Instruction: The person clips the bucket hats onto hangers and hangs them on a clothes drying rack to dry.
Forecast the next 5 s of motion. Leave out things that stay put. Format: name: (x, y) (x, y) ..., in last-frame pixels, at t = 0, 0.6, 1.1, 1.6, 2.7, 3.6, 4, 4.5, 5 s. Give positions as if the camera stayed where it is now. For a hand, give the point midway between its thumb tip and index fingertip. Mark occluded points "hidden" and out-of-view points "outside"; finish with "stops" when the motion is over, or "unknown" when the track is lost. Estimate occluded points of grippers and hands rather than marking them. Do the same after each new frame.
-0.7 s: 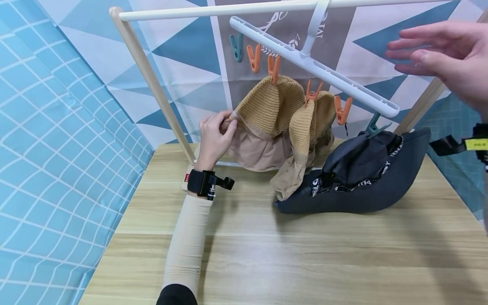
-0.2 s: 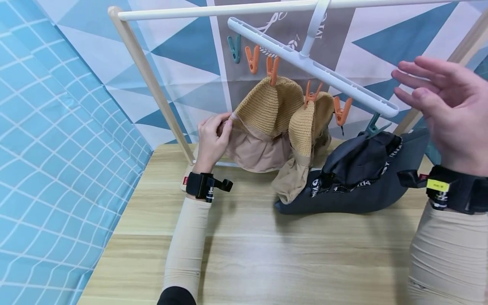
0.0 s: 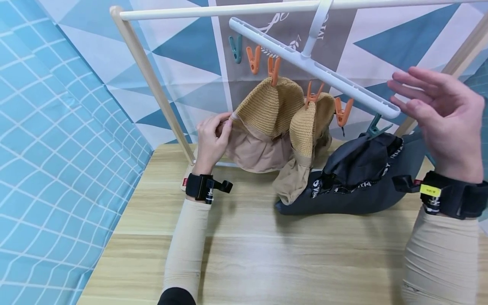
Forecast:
pale blue clip hanger: (307, 63) (306, 63) (305, 66) (286, 65) (242, 64) (244, 64) (242, 64) (254, 65) (277, 66)
straw bucket hat with pink brim: (265, 126) (261, 126) (262, 131) (250, 129) (215, 128) (220, 134) (219, 137) (229, 141) (245, 145)
straw bucket hat with khaki brim: (307, 142) (305, 142) (308, 140) (292, 139) (255, 134) (262, 135) (262, 139) (271, 142) (296, 148)
black bucket hat: (360, 175) (355, 176) (359, 175) (343, 170) (300, 166) (311, 157) (310, 154) (316, 159) (345, 158)
left hand: (226, 117) (225, 121) (228, 125) (216, 124) (183, 123) (186, 130) (185, 137) (199, 142) (217, 145)
right hand: (405, 85) (390, 105) (401, 91) (378, 89) (321, 84) (333, 68) (334, 63) (349, 64) (375, 62)

